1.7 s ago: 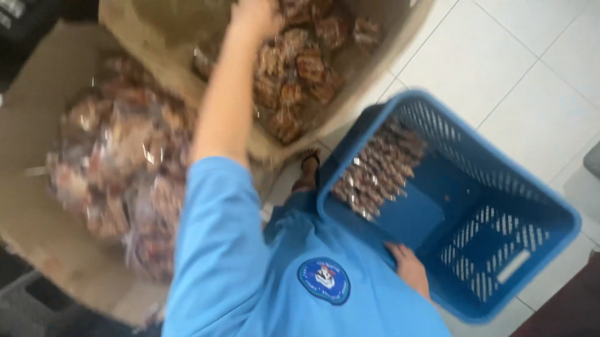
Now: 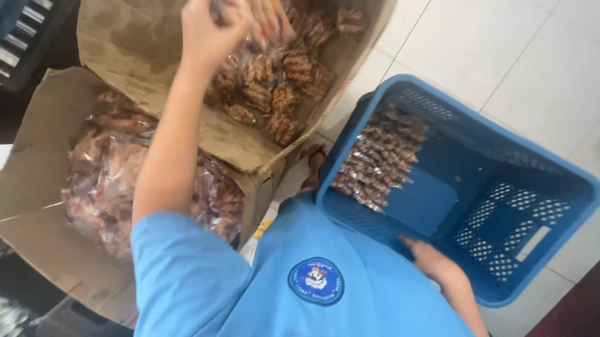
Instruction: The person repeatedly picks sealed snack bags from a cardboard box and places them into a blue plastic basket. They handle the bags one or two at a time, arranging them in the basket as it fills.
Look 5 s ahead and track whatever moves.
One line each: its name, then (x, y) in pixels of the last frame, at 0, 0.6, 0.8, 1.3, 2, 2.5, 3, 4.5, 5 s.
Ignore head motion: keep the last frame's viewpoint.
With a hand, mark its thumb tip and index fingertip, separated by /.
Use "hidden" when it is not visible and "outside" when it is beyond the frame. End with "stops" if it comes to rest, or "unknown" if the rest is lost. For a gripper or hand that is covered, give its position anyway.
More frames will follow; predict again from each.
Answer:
clear bag of twisted snacks: hidden (384, 195) (370, 213) (402, 207) (410, 152) (395, 171) (393, 174) (447, 278) (435, 225)
clear bag of twisted snacks: hidden hidden hidden hidden hidden (279, 51) (288, 36) (407, 251) (411, 217)
right hand: (399, 256)/(399, 229) (374, 207)/(384, 180) (403, 227)/(389, 196) (405, 211)/(413, 187) (415, 155)/(420, 132) (396, 169)/(407, 162) (392, 174)/(400, 166) (443, 284)/(454, 275) (427, 235)/(447, 219)

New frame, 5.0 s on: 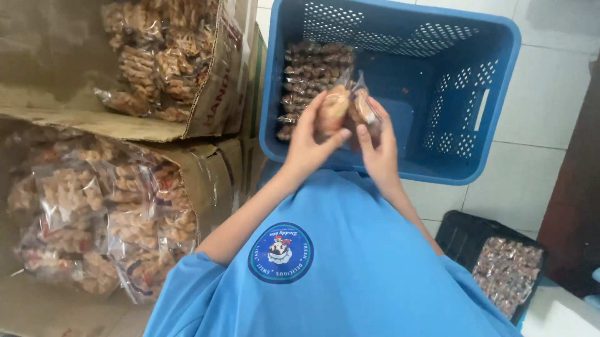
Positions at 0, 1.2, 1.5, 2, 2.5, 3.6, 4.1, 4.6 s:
clear bag of twisted snacks: (364, 112) (396, 106) (368, 132) (348, 134) (343, 138) hidden hidden hidden
clear bag of twisted snacks: (334, 110) (392, 122) (368, 139) (348, 141) (345, 145) hidden hidden hidden
clear bag of twisted snacks: hidden hidden hidden hidden hidden (129, 12) (127, 19) (119, 4)
clear bag of twisted snacks: hidden hidden hidden hidden hidden (107, 19) (108, 11) outside
left hand: (348, 131)/(327, 92) (353, 140)/(327, 111) (321, 143)/(312, 130) (318, 143)/(315, 141) (324, 142)/(315, 128) (134, 7)/(134, 47) (131, 20)/(122, 23) outside/(114, 4)
right hand: (361, 125)/(373, 102) (388, 136)/(382, 107) (376, 145)/(368, 124) (350, 149)/(348, 128) (347, 144)/(345, 123) (346, 147)/(357, 130) (337, 141)/(350, 130) (344, 146)/(352, 125)

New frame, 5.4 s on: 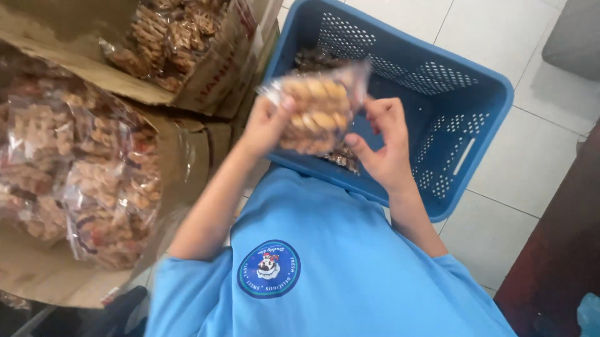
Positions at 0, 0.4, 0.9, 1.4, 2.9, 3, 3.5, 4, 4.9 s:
clear bag of twisted snacks: (315, 112) (359, 148) (418, 183) (431, 186) (380, 185) (381, 178) (377, 169) (374, 167) (425, 163)
clear bag of twisted snacks: (309, 139) (346, 163) (351, 146) (343, 151) (368, 158) (370, 153) (368, 150) (366, 148) (354, 133)
left hand: (299, 86)/(302, 97) (362, 163)/(347, 144) (337, 144)/(342, 134) (340, 147)/(339, 145) (366, 165)/(365, 151) (364, 152)/(368, 146) (373, 155)/(357, 145) (370, 175)/(355, 151) (357, 141)/(340, 124)
right hand: (345, 134)/(359, 103) (392, 150)/(398, 160) (415, 189)/(414, 168) (443, 183)/(443, 183) (393, 180)/(390, 186) (389, 175)/(387, 182) (371, 176)/(377, 160) (381, 171)/(378, 151) (452, 159)/(421, 153)

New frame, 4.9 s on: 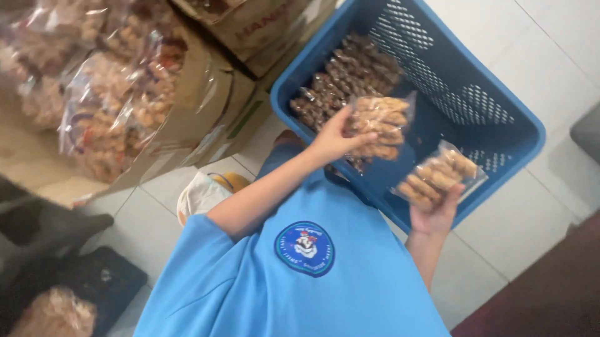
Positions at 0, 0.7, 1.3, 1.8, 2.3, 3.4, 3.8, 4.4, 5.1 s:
clear bag of twisted snacks: (437, 178) (374, 111) (406, 135) (413, 140) (419, 121) (371, 147) (365, 136) (365, 136) hidden
clear bag of twisted snacks: (379, 125) (380, 79) (410, 116) (426, 121) (427, 112) (375, 139) (364, 126) (364, 126) hidden
left hand: (380, 132)/(368, 111) (369, 103)/(371, 77) (419, 95)/(422, 116) (423, 137)/(421, 104) (416, 134)/(431, 110) (378, 168)/(391, 147) (457, 51)/(484, 7) outside outside
right hand: (466, 181)/(437, 167) (372, 111)/(395, 98) (405, 154)/(406, 142) (435, 165)/(485, 145) (418, 148)/(443, 141) (369, 170)/(370, 172) (381, 162)/(387, 162) (345, 148)/(339, 155) (350, 145)/(339, 153)

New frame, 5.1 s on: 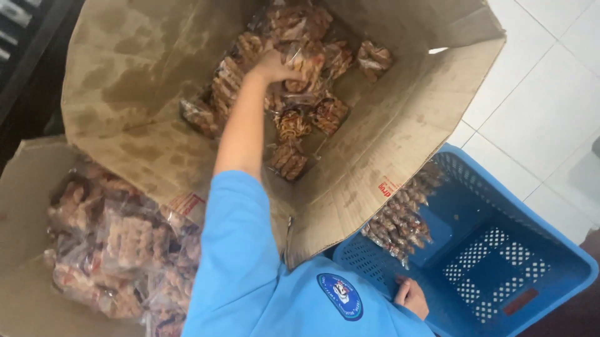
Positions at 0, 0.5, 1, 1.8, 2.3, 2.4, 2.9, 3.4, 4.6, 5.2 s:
clear bag of twisted snacks: (302, 71) (318, 82) (500, 328) outside outside outside outside outside outside outside
clear bag of twisted snacks: (300, 54) (314, 64) (505, 292) (473, 334) outside outside outside outside (453, 315) outside
left hand: (305, 81)/(285, 62) (320, 103)/(304, 63) (479, 333)/(482, 309) outside/(466, 305) outside/(468, 333) outside outside outside/(477, 323) (458, 331)/(454, 298) outside
right hand: (408, 281)/(395, 279) (405, 281)/(394, 279) (453, 335)/(488, 294) outside outside outside outside outside outside outside

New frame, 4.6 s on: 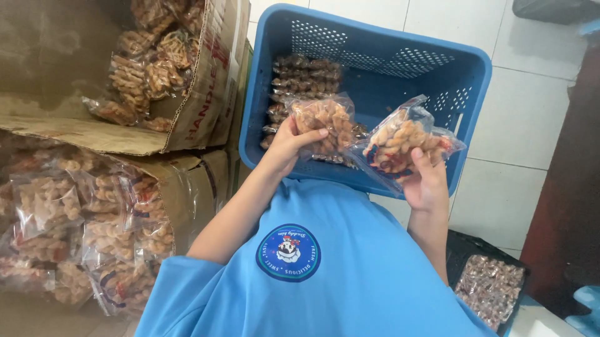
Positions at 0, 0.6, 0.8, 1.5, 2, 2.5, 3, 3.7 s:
clear bag of twisted snacks: (407, 145) (390, 111) (398, 107) (379, 137) (361, 158) (338, 152) (384, 102) (349, 115)
clear bag of twisted snacks: (324, 124) (361, 93) (367, 96) (352, 131) (339, 147) (339, 133) (385, 91) (350, 106)
left hand: (331, 132)/(321, 110) (366, 145)/(361, 98) (358, 158)/(376, 118) (354, 161)/(344, 115) (337, 181)/(345, 127) (323, 180)/(333, 128) (288, 144)/(289, 129) (283, 144)/(284, 137)
right hand: (416, 139)/(418, 140) (371, 153)/(370, 123) (357, 144)/(392, 110) (369, 150)/(377, 143) (376, 189)/(365, 133) (324, 182)/(346, 121) (385, 120)/(379, 89) (344, 126)/(342, 100)

